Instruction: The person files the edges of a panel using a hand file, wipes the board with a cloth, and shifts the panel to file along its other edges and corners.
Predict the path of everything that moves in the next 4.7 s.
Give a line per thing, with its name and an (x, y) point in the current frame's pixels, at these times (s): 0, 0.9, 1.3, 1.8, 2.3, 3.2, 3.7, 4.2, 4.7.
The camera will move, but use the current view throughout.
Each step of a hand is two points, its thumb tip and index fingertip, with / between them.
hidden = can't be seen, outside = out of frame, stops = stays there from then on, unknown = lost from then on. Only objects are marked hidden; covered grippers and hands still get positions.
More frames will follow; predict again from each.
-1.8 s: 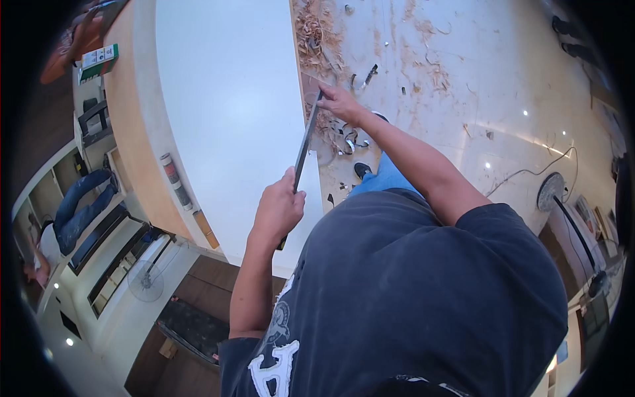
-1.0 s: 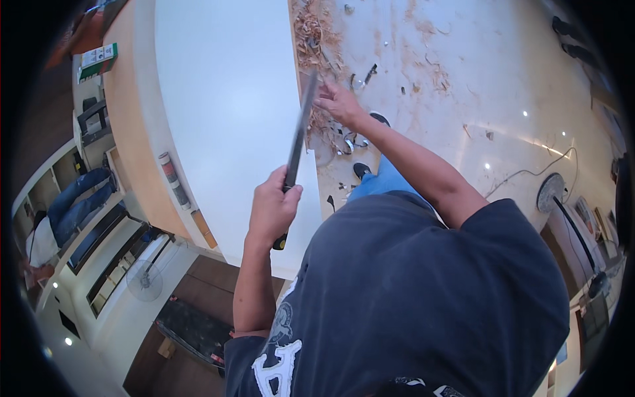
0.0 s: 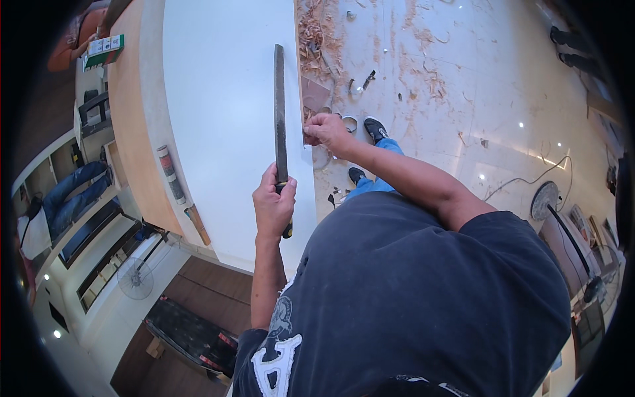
long metal hand file with black and yellow handle: (281, 145) (282, 143) (280, 146) (293, 198) (302, 194) (299, 224) (308, 207) (302, 247) (313, 229)
left hand: (292, 181)/(282, 162) (294, 179)/(285, 160) (290, 183)/(273, 157) (290, 244)/(280, 223) (299, 222)/(292, 223) (296, 252)/(290, 253) (306, 229)/(300, 230) (300, 270)/(295, 271) (308, 253)/(303, 252)
right hand: (304, 129)/(304, 131) (305, 132)/(306, 132) (317, 127)/(322, 128) (309, 131)/(307, 104) (318, 126)/(314, 107) (317, 160)/(315, 137) (324, 140)/(324, 119) (316, 181)/(315, 157) (332, 170)/(332, 151)

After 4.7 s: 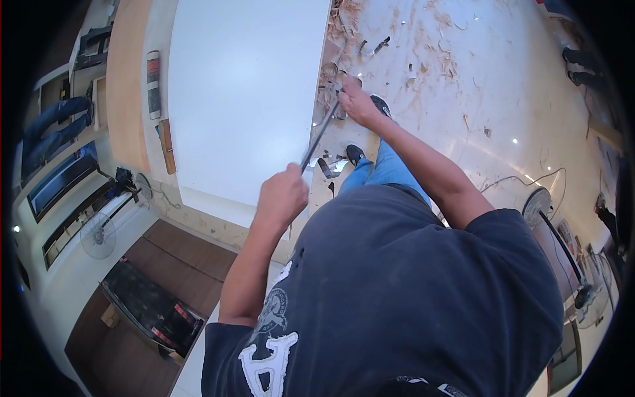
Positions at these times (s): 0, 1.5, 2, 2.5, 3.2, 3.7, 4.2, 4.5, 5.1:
long metal hand file with black and yellow handle: (308, 159) (315, 185) (245, 203) (242, 235) (296, 207) (305, 193) (303, 191) (300, 203) (306, 198)
curled white laminate trim strip: (327, 169) (327, 169) (337, 177) (336, 152) (322, 158) (315, 159) (312, 155) (310, 160) (317, 157)
left hand: (299, 183)/(291, 181) (306, 207)/(300, 206) (259, 244)/(253, 241) (262, 263)/(263, 257) (294, 230)/(288, 226) (299, 219)/(294, 214) (299, 214)/(292, 211) (296, 224)/(288, 224) (299, 223)/(293, 220)
right hand: (340, 97)/(342, 80) (339, 130)/(344, 111) (334, 194)/(337, 194) (310, 189)/(310, 188) (323, 168)/(298, 178) (321, 167)/(296, 179) (318, 166)/(296, 177) stops

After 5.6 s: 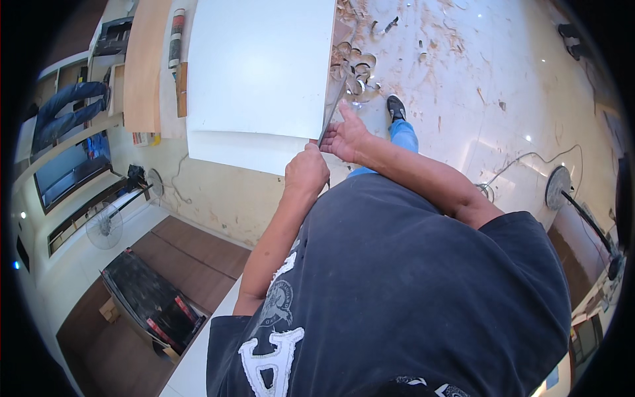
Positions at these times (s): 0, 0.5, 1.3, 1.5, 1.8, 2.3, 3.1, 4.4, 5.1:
long metal hand file with black and yellow handle: (324, 129) (322, 137) (327, 132) (324, 139) (323, 138) (317, 86) (301, 111) (280, 75) (310, 142)
left hand: (316, 154)/(309, 157) (314, 161)/(308, 163) (323, 154)/(318, 156) (321, 157)/(314, 163) (318, 151)/(311, 158) (313, 96)/(304, 103) (299, 117)/(290, 127) (282, 84)/(276, 90) (304, 141)/(294, 148)
right hand: (344, 99)/(314, 128) (341, 99)/(315, 129) (342, 102)/(321, 130) (344, 99)/(324, 124) (341, 82)/(335, 89) (334, 48)/(336, 39) (326, 75)/(338, 60) (320, 41)/(334, 26) (333, 110)/(343, 92)

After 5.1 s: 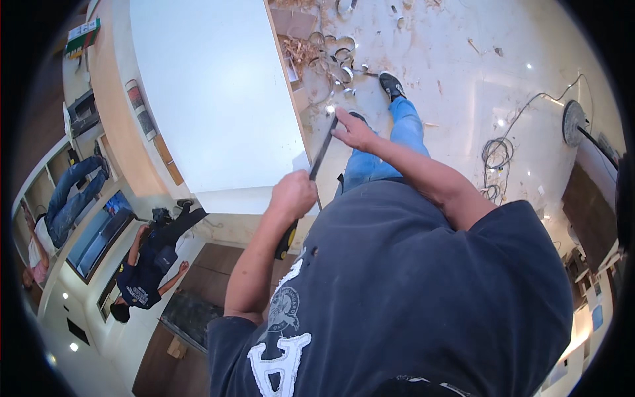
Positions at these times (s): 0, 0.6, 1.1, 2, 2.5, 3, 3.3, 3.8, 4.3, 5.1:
long metal hand file with black and yellow handle: (314, 173) (312, 185) (318, 178) (259, 123) (260, 101) (231, 91) (257, 63) (232, 40) (229, 29) (289, 85)
left hand: (307, 180)/(300, 188) (307, 197)/(301, 202) (314, 192)/(306, 197) (268, 151)/(273, 164) (270, 140)/(276, 155) (241, 119)/(248, 120) (247, 80)/(248, 63) (222, 27)/(228, 25) (224, 18)/(232, 25) (278, 75)/(272, 84)
right hand: (328, 129)/(332, 103) (330, 139)/(336, 110) (335, 133)/(347, 109) (270, 121)/(277, 127) (264, 110)/(264, 105) (269, 36)/(265, 41) outside outside outside (307, 48)/(319, 35)

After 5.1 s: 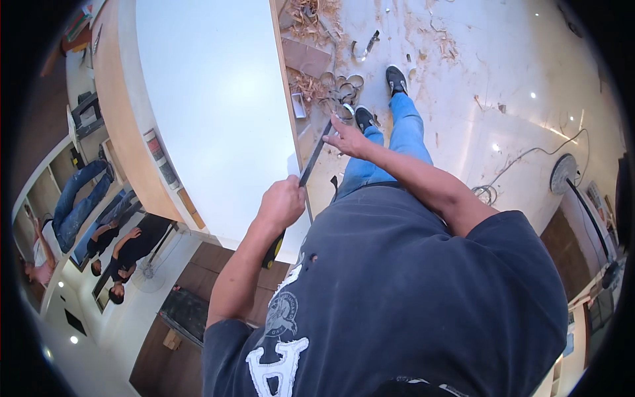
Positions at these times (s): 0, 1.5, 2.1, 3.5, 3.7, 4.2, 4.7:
long metal hand file with black and yellow handle: (303, 182) (248, 104) (281, 139) (238, 93) (230, 64) outside outside
left hand: (296, 187)/(290, 190) (249, 107)/(251, 116) (275, 141)/(272, 147) (260, 109)/(267, 115) (251, 76)/(260, 82) outside/(260, 3) outside
right hand: (319, 135)/(330, 111) (290, 44)/(301, 29) (307, 87)/(318, 63) (263, 30)/(262, 25) (298, 39)/(274, 32) outside outside

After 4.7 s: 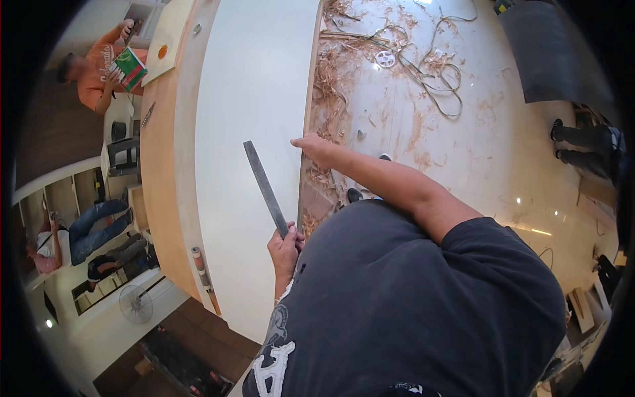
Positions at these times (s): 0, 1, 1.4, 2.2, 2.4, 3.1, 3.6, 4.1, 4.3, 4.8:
long metal hand file with black and yellow handle: (276, 212) (273, 229) (275, 230) (269, 230) (269, 221) (282, 124) (276, 25) outside outside outside
left hand: (292, 227)/(294, 224) (284, 237)/(290, 238) (287, 245)/(287, 247) (278, 246)/(275, 251) (279, 238)/(278, 243) (289, 146)/(293, 149) (301, 19)/(305, 24) outside outside outside
right hand: (288, 144)/(295, 151) (305, 134)/(300, 137) (317, 132)/(310, 135) (311, 138)/(308, 138) (306, 136)/(301, 135) (377, 105)/(375, 104) (395, 25)/(395, 28) (427, 3)/(425, 6) outside outside

